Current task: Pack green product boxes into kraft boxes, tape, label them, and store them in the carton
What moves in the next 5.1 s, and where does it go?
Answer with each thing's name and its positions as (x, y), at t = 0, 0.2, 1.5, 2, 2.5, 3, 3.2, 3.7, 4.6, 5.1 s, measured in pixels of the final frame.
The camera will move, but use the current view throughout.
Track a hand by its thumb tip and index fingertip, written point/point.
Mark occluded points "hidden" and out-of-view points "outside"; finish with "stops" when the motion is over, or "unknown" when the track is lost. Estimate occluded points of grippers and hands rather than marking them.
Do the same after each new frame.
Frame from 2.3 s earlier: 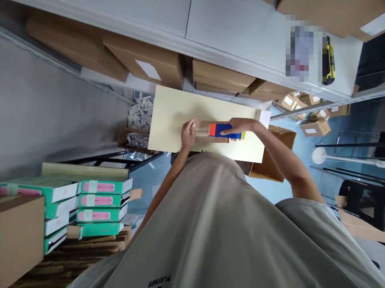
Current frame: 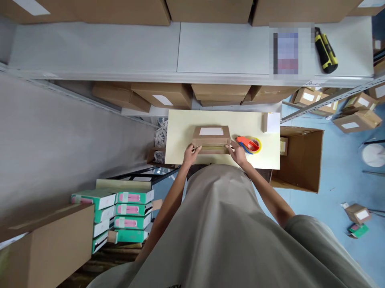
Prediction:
orange and blue tape dispenser: (248, 145) (248, 145) (235, 192) (246, 189) (249, 185) (253, 174) (247, 165) (240, 153) (235, 156) (260, 154)
left hand: (200, 147)/(198, 148) (197, 151)/(195, 148) (225, 192)/(220, 186) (237, 187)/(234, 181) (239, 181)/(237, 181) (226, 173)/(224, 175) (221, 165)/(219, 167) (213, 153)/(214, 154) (216, 142)/(208, 141) (213, 145)/(202, 143)
right hand: (227, 145)/(226, 142) (233, 151)/(231, 146) (235, 197)/(233, 190) (251, 195)/(242, 184) (252, 192)/(250, 185) (254, 179)/(258, 173) (247, 170)/(251, 162) (236, 158)/(241, 152) (230, 164)/(231, 158) (252, 159)/(255, 156)

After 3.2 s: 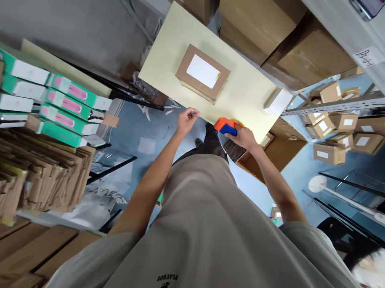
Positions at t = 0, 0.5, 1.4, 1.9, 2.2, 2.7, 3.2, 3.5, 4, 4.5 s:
small kraft cardboard box: (203, 74) (203, 74) (205, 71) (205, 74) (205, 75) (203, 81) (200, 82) (201, 83) (198, 86) (198, 87)
orange and blue tape dispenser: (228, 127) (228, 114) (221, 113) (246, 126) (245, 95) (217, 104) (215, 118) (244, 115) (224, 109) (245, 109)
left hand: (202, 113)/(199, 115) (200, 99)/(200, 100) (210, 86)/(201, 81) (205, 89)/(193, 80) (205, 90)/(194, 80) (197, 82)/(193, 63) (214, 91)/(209, 64) (215, 93)/(213, 67) (212, 109)/(217, 94) (207, 115)/(215, 105)
right hand: (225, 134)/(232, 130) (221, 119)/(229, 117) (211, 120)/(216, 117) (235, 129)/(239, 129) (237, 95)/(241, 99) (210, 113)/(213, 107) (211, 127)/(210, 124) (233, 118)/(238, 118) (217, 116)/(220, 112) (235, 114)/(239, 110)

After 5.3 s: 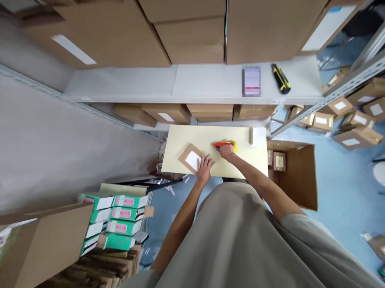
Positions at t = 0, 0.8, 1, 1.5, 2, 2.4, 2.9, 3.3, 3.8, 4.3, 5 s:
small kraft cardboard box: (194, 159) (194, 163) (194, 163) (197, 157) (197, 157) (200, 160) (227, 157) (229, 158) (230, 155) (225, 150) (224, 148)
left hand: (210, 170)/(215, 162) (210, 104)/(212, 85) (212, 126)/(211, 113) (210, 163)/(205, 157) (210, 160)/(204, 155) (195, 139)/(190, 143) (216, 159)/(213, 164) (226, 159)/(223, 159) (224, 163)/(219, 155) (211, 163)/(210, 152) (236, 147)/(239, 139)

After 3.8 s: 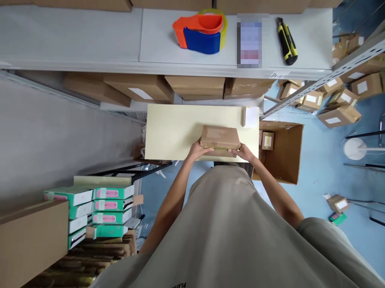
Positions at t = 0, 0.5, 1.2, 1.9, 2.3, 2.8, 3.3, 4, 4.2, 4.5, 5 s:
small kraft cardboard box: (220, 140) (215, 134) stops
white label: hidden hidden (251, 113) (251, 113) (252, 113) (257, 126) (252, 152) (234, 140) (229, 145) (226, 152) (223, 164)
left hand: (213, 149)/(208, 140) (200, 148)/(198, 136) (227, 131)/(231, 122) (230, 124)/(233, 115) (229, 127)/(233, 117) (239, 131)/(246, 121) (242, 134)/(245, 123) (224, 149)/(224, 147) (222, 158)/(223, 156) (220, 166)/(221, 164) (220, 178)/(219, 176)
right hand: (227, 148)/(231, 148) (231, 146)/(228, 134) (247, 126)/(248, 116) (248, 114)/(246, 102) (250, 110)/(248, 106) (257, 136)/(252, 138) (254, 162)/(253, 160) (237, 128)/(241, 128) (234, 130)/(237, 130) (233, 135)/(235, 136) (229, 145)/(234, 144)

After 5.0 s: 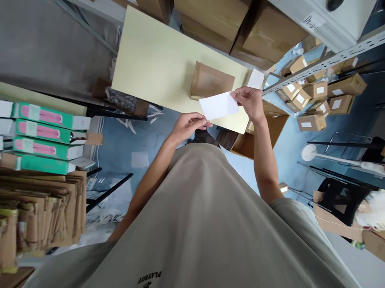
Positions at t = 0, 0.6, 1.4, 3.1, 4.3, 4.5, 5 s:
white label: (218, 106) (220, 114) (223, 130) (227, 79) (212, 87) (207, 90) (210, 87)
left hand: (210, 120)/(207, 122) (212, 128)/(209, 129) (218, 133)/(213, 133) (153, 36)/(152, 39) (200, 88)/(193, 92) (195, 92)/(190, 95) (197, 85)/(193, 90)
right hand: (229, 91)/(233, 95) (231, 98)/(235, 101) (227, 119)/(229, 122) (234, 83)/(233, 92) (227, 87)/(225, 95) (220, 94)/(219, 98) (224, 83)/(223, 96)

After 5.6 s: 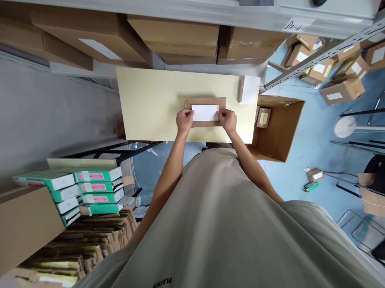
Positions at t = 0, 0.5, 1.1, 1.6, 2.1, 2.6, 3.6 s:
small kraft cardboard box: (205, 112) (205, 112) (205, 112) (205, 112) (205, 112) (205, 112) (212, 121)
left hand: (193, 111)/(194, 112) (193, 111)/(195, 113) (193, 112)/(195, 113) (194, 111)/(195, 113) (193, 112)/(195, 114) (188, 113)/(189, 111) (196, 126)/(193, 122)
right hand: (217, 111)/(218, 116) (218, 112)/(218, 115) (218, 112)/(219, 110) (195, 128)/(205, 108) (190, 129)/(195, 108) (190, 133)/(190, 111) unknown

